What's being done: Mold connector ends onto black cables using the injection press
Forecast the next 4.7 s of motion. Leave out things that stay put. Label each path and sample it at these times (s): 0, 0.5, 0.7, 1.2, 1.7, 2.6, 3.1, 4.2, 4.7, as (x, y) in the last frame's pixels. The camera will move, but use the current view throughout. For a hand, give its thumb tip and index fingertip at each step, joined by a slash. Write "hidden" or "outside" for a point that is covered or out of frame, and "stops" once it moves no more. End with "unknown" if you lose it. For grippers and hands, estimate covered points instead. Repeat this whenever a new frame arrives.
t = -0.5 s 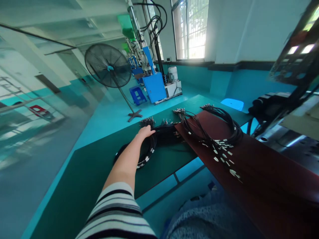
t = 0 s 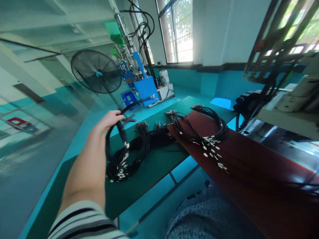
bundle of black cables with metal plugs: (114, 143) outside outside outside outside outside outside outside outside
left hand: (124, 117)/(122, 119) (305, 237)/outside outside outside outside unknown

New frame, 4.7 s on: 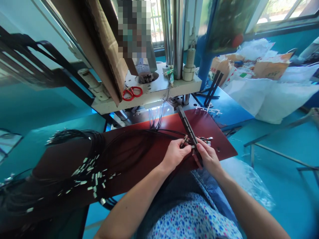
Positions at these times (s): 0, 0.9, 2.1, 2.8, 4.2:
bundle of black cables with metal plugs: (177, 167) (174, 166) (170, 166) (166, 162) (169, 161)
long metal connector jig bar: (190, 133) (187, 134) (184, 137) (187, 136) (181, 140)
left hand: (193, 145)/(188, 150) (192, 142)/(187, 147) (185, 143)/(180, 144) (169, 130)/(175, 134) (174, 133)/(175, 138)

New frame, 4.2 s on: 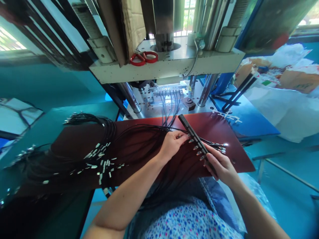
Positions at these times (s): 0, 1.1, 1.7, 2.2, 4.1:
bundle of black cables with metal plugs: (179, 163) (177, 162) (178, 161) (178, 153) (182, 152)
long metal connector jig bar: (198, 144) (197, 143) (197, 144) (204, 139) (205, 145)
long metal connector jig bar: (169, 92) (169, 92) (169, 92) (169, 92) (178, 91)
small set of black cables: (167, 122) (167, 122) (167, 122) (167, 122) (179, 112)
left hand: (189, 134)/(188, 140) (176, 136)/(176, 138) (183, 135)/(182, 139) (179, 116)/(179, 110) (179, 101)/(185, 104)
right hand: (206, 153)/(199, 142) (204, 153)/(197, 143) (204, 154)/(196, 144) (207, 139)/(203, 136) (185, 78)/(185, 85)

